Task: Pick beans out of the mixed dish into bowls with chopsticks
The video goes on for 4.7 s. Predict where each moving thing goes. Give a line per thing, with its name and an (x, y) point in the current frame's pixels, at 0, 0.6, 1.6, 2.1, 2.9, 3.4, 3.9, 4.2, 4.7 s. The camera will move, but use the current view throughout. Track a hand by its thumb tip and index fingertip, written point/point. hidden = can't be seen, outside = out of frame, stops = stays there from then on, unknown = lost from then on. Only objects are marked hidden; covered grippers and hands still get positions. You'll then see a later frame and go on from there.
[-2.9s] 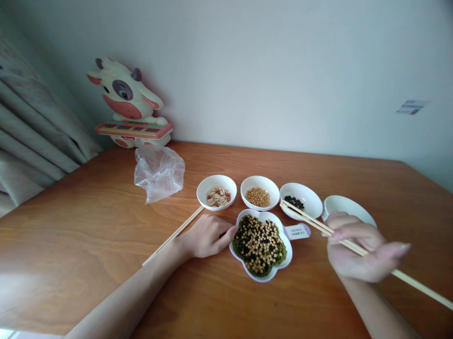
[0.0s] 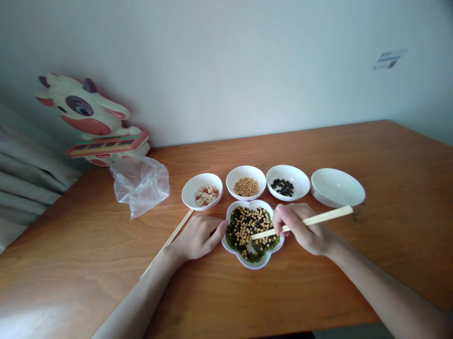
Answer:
pair of wooden chopsticks: (300, 224) (322, 213) (311, 214) (321, 211) (311, 213) (319, 206) (315, 212) (315, 212) (309, 214)
right hand: (279, 210)/(281, 237) (308, 192)/(304, 230) (297, 195)/(292, 226) (317, 187)/(298, 223) (303, 190)/(292, 226) (342, 186)/(301, 198) (307, 193)/(289, 220) (308, 190)/(290, 221) (304, 192)/(289, 225)

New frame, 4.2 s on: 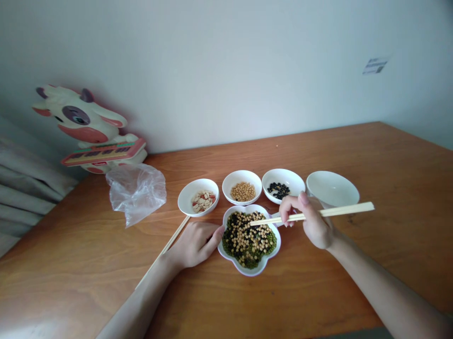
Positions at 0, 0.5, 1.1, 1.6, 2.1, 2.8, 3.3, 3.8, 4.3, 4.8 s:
pair of wooden chopsticks: (309, 216) (303, 218) (299, 221) (297, 222) (297, 222) (299, 221) (301, 220) (298, 222) (298, 222) (315, 214)
right hand: (301, 194)/(285, 225) (297, 196)/(284, 229) (293, 201)/(283, 233) (288, 202)/(280, 233) (290, 203)/(279, 234) (296, 197)/(284, 232) (292, 201)/(282, 232) (291, 203)/(280, 233) (289, 203)/(280, 235) (331, 190)/(294, 220)

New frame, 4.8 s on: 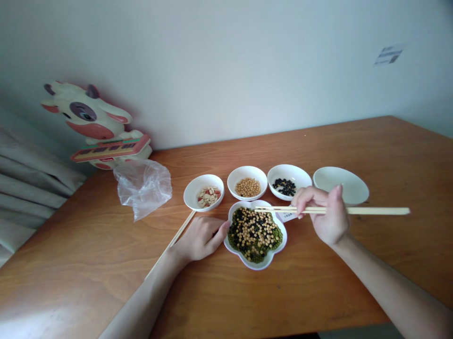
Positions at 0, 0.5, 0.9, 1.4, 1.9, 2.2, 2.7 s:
pair of wooden chopsticks: (324, 210) (322, 206) (302, 221) stops
right hand: (342, 186)/(302, 216) (333, 182)/(297, 209) (296, 201)/(283, 230) stops

